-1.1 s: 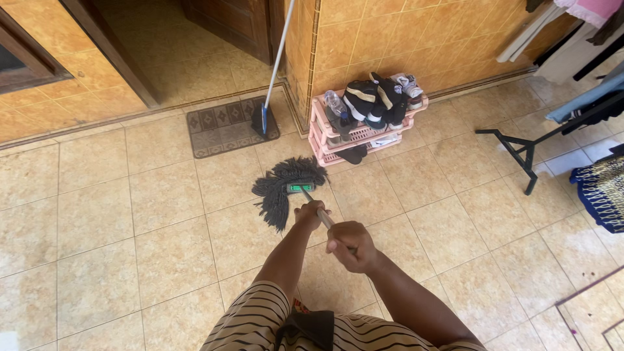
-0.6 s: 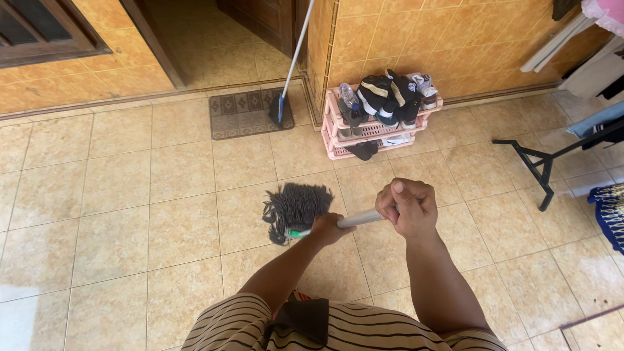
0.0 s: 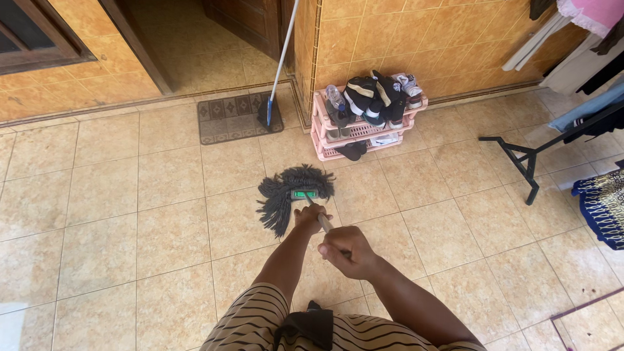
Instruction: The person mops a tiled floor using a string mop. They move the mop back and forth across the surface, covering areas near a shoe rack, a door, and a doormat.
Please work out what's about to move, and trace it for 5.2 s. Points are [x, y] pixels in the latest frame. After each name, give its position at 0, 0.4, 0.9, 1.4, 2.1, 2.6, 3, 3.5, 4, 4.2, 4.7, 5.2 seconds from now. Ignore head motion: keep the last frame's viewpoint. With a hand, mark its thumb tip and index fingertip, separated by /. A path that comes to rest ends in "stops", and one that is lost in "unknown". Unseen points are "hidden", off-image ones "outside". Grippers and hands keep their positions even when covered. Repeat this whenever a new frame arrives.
dark string mop with green clamp: [304, 194] [285, 213] [262, 260] [272, 215] [237, 292] [240, 247] [218, 306] [230, 242] [219, 283] [217, 283] [203, 215] [134, 299]
left hand: [333, 216]/[326, 219] [334, 216]/[329, 214] [317, 247]/[314, 247] [308, 236]/[303, 235] [299, 272]/[292, 274] [288, 256]/[281, 257] [283, 269]/[279, 267] [275, 252]/[270, 255] [273, 255]/[270, 253] [270, 256]/[266, 255] [249, 240]/[244, 238] [221, 264]/[220, 259]
right hand: [323, 243]/[336, 254] [363, 194]/[358, 215] [326, 239]/[324, 258] [288, 310]/[298, 311] outside outside [271, 328]/[255, 328] outside [265, 286]/[258, 296] [252, 306]/[256, 309] outside/[227, 340] [112, 317]/[121, 321]

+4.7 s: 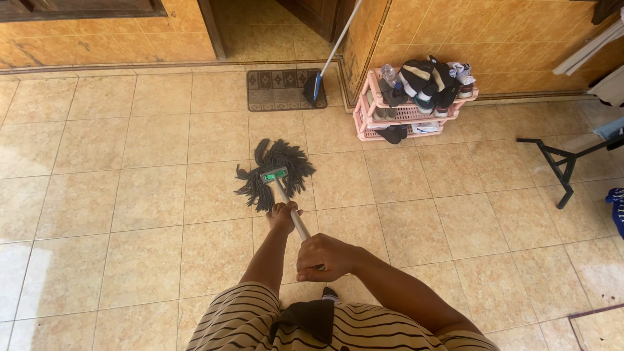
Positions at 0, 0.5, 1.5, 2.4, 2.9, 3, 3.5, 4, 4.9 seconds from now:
dark string mop with green clamp: [275, 175] [219, 239] [194, 263] [186, 263] [189, 243] [183, 221] [143, 259] [133, 241] [100, 305]
left hand: [302, 210]/[297, 209] [277, 227]/[276, 224] [267, 243]/[262, 246] [249, 257]/[243, 259] [243, 250]/[240, 251] [234, 248]/[230, 246] [224, 250]/[220, 247] [207, 242]/[206, 243] [192, 273]/[188, 281]
right hand: [298, 279]/[311, 274] [252, 220]/[247, 232] [236, 253]/[226, 259] [208, 315]/[215, 313] [194, 345]/[219, 337] [179, 350]/[205, 341] [153, 282]/[153, 279] [102, 319]/[116, 322] [87, 325]/[84, 335]

